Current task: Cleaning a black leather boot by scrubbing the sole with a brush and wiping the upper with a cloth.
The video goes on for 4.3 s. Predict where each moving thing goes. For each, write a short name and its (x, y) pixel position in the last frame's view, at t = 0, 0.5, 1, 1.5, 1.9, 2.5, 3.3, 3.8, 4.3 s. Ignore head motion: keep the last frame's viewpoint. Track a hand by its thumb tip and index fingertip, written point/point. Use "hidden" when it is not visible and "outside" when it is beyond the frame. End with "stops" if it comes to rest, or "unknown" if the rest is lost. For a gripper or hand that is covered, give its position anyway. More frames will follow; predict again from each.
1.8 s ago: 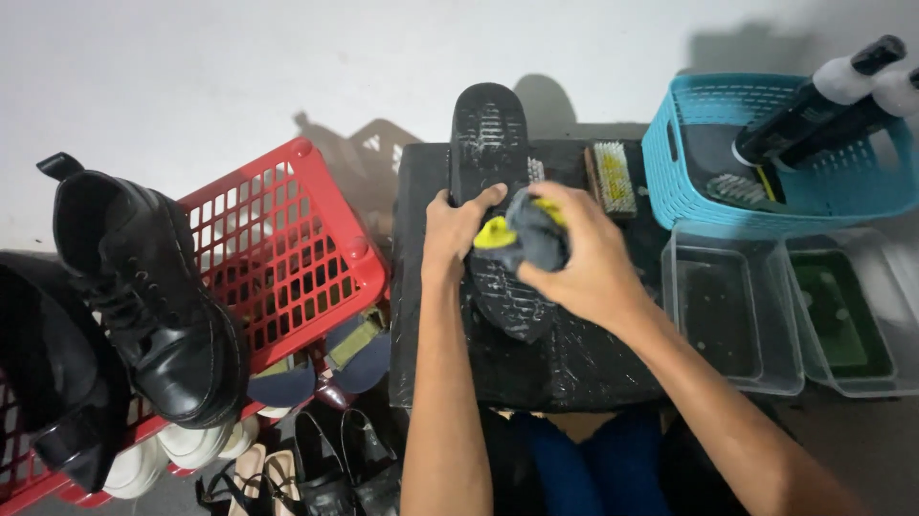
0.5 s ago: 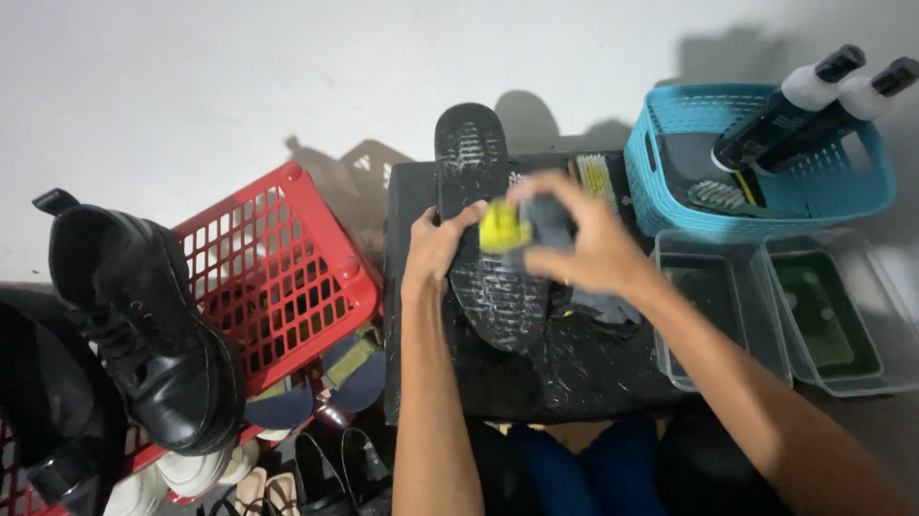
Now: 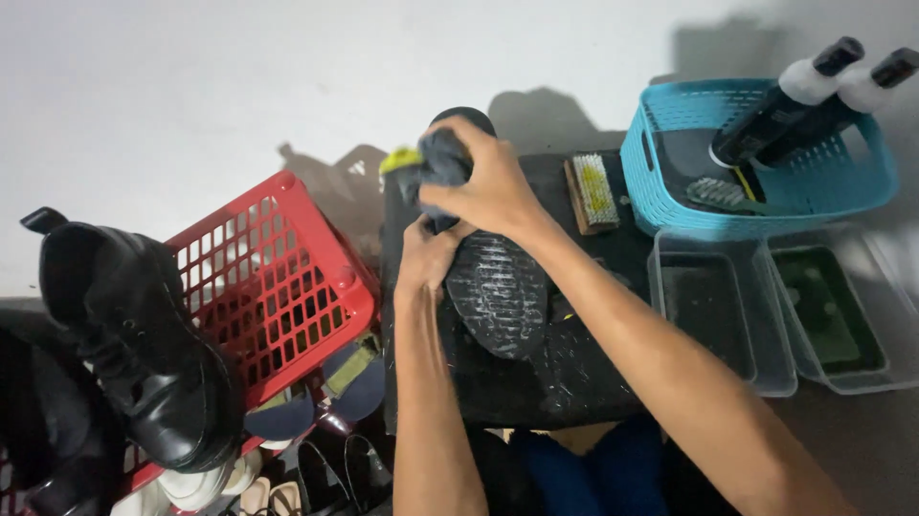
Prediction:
grey and yellow cloth: (429, 169) (446, 147) (491, 127) (471, 139) (457, 161) (451, 192) (493, 166) (511, 274) (503, 238)
left hand: (485, 213)/(466, 213) (487, 217)/(464, 212) (502, 212)/(472, 208) (500, 212)/(472, 209) (497, 215)/(469, 210) (490, 208)/(466, 203) (501, 213)/(465, 210) (480, 217)/(453, 212) (481, 190)/(458, 206)
right hand: (413, 189)/(426, 135) (430, 169)/(444, 118) (478, 152)/(496, 110) (461, 170)/(475, 118) (469, 169)/(461, 134) (468, 202)/(447, 158) (519, 183)/(492, 135) (539, 278)/(494, 244) (507, 225)/(510, 189)

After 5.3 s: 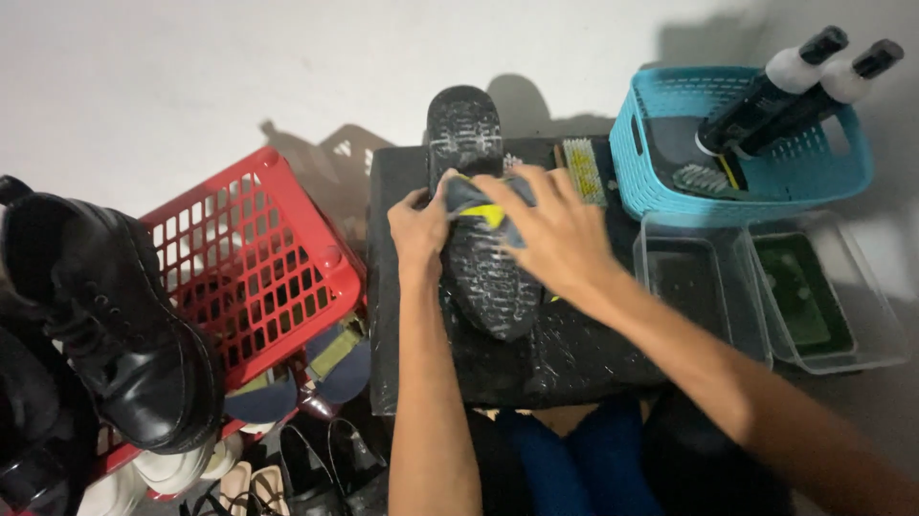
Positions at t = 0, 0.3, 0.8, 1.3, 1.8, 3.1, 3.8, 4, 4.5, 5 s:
black leather boot: (480, 229) (472, 220) (474, 216) (471, 218) (473, 219) (454, 227) (457, 244) (461, 239) (486, 247) (480, 257)
grey and yellow cloth: (485, 204) (495, 187) (539, 190) (501, 221) (515, 210) (546, 192) stops
yellow and grey cloth: (569, 283) (569, 283) (569, 283) (569, 283) (569, 283) (569, 283) (518, 292) (523, 275) (620, 242) (571, 179)
left hand: (450, 176)/(431, 192) (453, 173)/(431, 191) (454, 175)/(434, 197) (454, 177)/(442, 202) (447, 188)/(442, 214) (457, 228)/(405, 193) (483, 196)/(407, 193) (464, 182)/(398, 193) (463, 182)/(432, 196) (465, 174)/(456, 186)
right hand: (511, 238)/(479, 180) (497, 218)/(495, 147) (525, 214)/(542, 160) (490, 240)/(502, 193) (516, 227)/(523, 189) (556, 320)/(588, 269) (526, 283)/(529, 254) (516, 269)/(518, 249) (660, 190)/(626, 191) (604, 147)/(569, 124)

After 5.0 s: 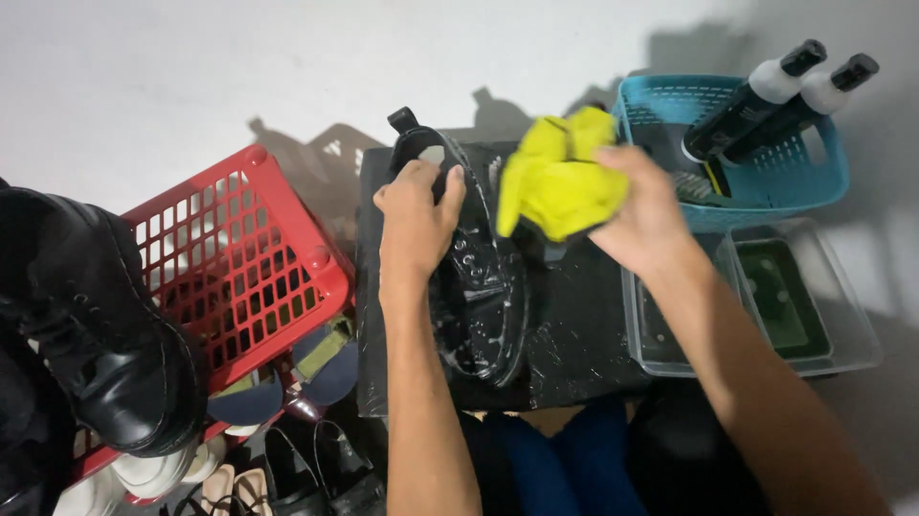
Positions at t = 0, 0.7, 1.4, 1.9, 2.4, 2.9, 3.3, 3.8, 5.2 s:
black leather boot: (471, 255) (466, 264) (464, 251) (458, 253) (466, 251) (460, 233) (457, 238) (461, 246) (445, 236)
yellow and grey cloth: (563, 178) (499, 227) (506, 143) (507, 206) (487, 172) (485, 315) (502, 260) (495, 354) (454, 317)
left hand: (457, 172)/(448, 184) (443, 164)/(452, 189) (451, 162)/(449, 193) (436, 156)/(437, 189) (444, 157)/(442, 190) (444, 158)/(439, 188) (443, 158)/(438, 186) (451, 161)/(433, 194) (456, 214)/(393, 150)
right hand: (595, 148)/(561, 124) (482, 250)/(478, 217) (501, 142)/(504, 148) (506, 197)/(517, 212) (480, 173)/(479, 200) (478, 343)/(468, 326) (509, 257)/(509, 233) (506, 362)/(501, 341) (434, 354)/(439, 333)

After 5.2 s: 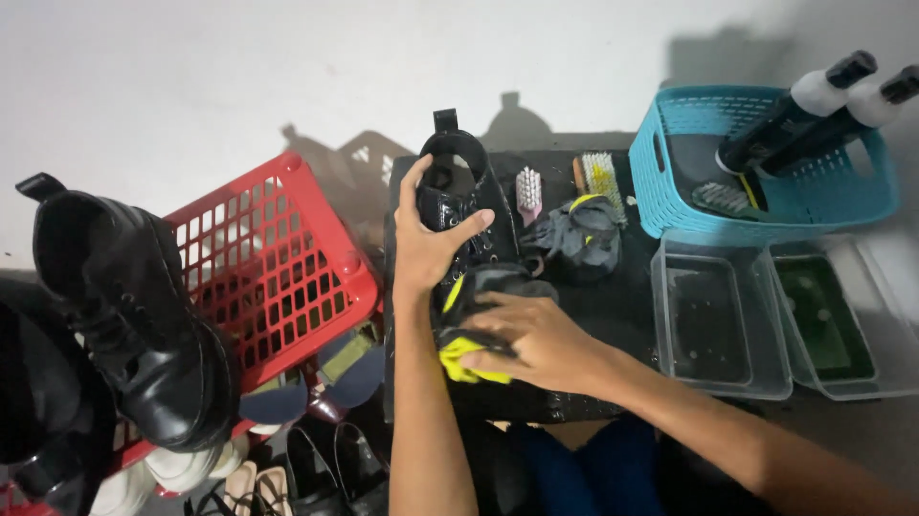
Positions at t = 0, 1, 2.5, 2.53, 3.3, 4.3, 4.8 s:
black leather boot: (474, 241) (471, 253) (478, 256) (479, 255) (496, 239) (492, 267) (503, 264)
yellow and grey cloth: (485, 322) (550, 316) (597, 198) (585, 185) (489, 258) (522, 223) (460, 188)
left hand: (486, 219)/(425, 154) (493, 204)/(420, 142) (464, 154)/(455, 198) (450, 156)/(447, 195) (436, 161)/(449, 202) (445, 175)/(462, 215) (443, 193)/(457, 214)
right hand: (462, 358)/(466, 337) (555, 308)/(571, 338) (644, 125)/(598, 130) (617, 124)/(582, 122) (477, 299)/(505, 273) (517, 216)/(502, 186) (451, 233)/(449, 170)

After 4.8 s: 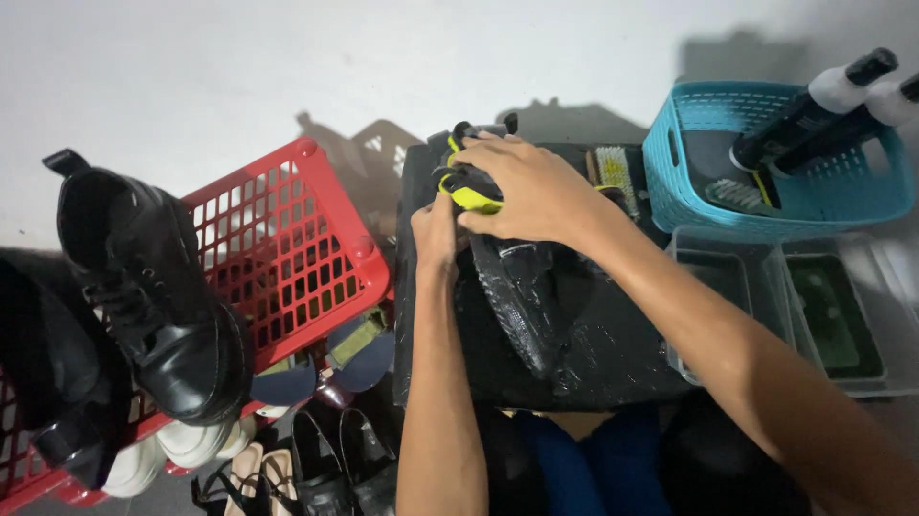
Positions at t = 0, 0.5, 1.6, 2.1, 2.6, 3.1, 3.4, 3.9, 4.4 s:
black leather boot: (510, 258) (512, 237) (511, 246) (511, 242) (507, 249) (506, 241) (510, 246) stops
yellow and grey cloth: (471, 179) (512, 260) (518, 183) (573, 331) (554, 252) (612, 311) (506, 195) (543, 228) (496, 180)
left hand: (452, 186)/(465, 207) (460, 169)/(465, 213) (460, 170)/(462, 208) (461, 170)/(467, 215) (461, 169)/(468, 211) (457, 167)/(467, 211) (461, 159)/(466, 211) (470, 168)/(467, 207) (472, 164)/(472, 205)
right hand: (461, 224)/(460, 161) (520, 282)/(496, 248) (535, 205)/(498, 187) (553, 351)/(539, 330) (547, 273)/(534, 245) (614, 329)/(588, 307) (527, 204)/(490, 178) (559, 241)/(531, 229) (524, 185)/(476, 137)

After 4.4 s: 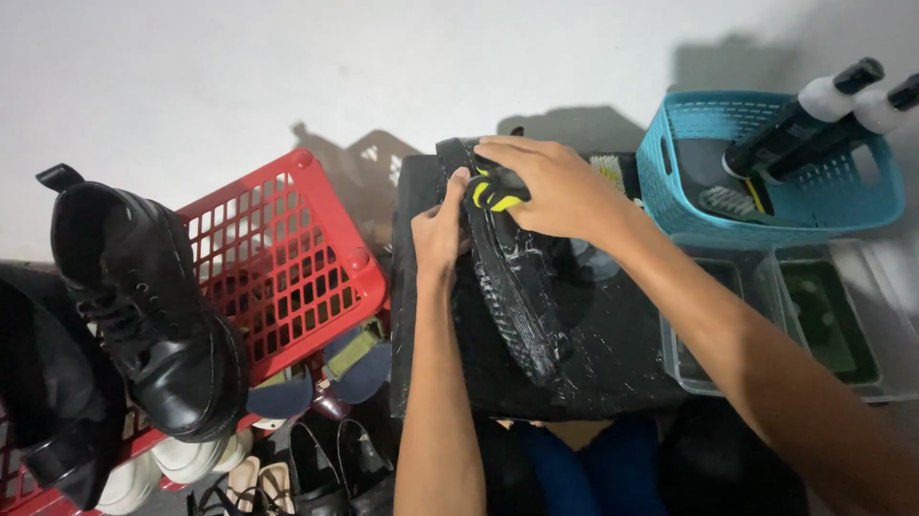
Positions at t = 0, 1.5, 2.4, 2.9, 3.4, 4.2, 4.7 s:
yellow and grey cloth: (495, 192) (548, 254) (517, 117) (498, 201) (529, 162) (529, 263) (501, 175)
left hand: (471, 176)/(471, 215) (476, 179)/(473, 218) (477, 170)/(440, 227) (475, 176)/(477, 220) stops
right hand: (524, 197)/(475, 149) (555, 266)/(523, 260) (515, 134)/(513, 121) (478, 213)/(497, 192) (546, 57)/(546, 68) (522, 265)/(491, 227) (507, 149)/(502, 105)

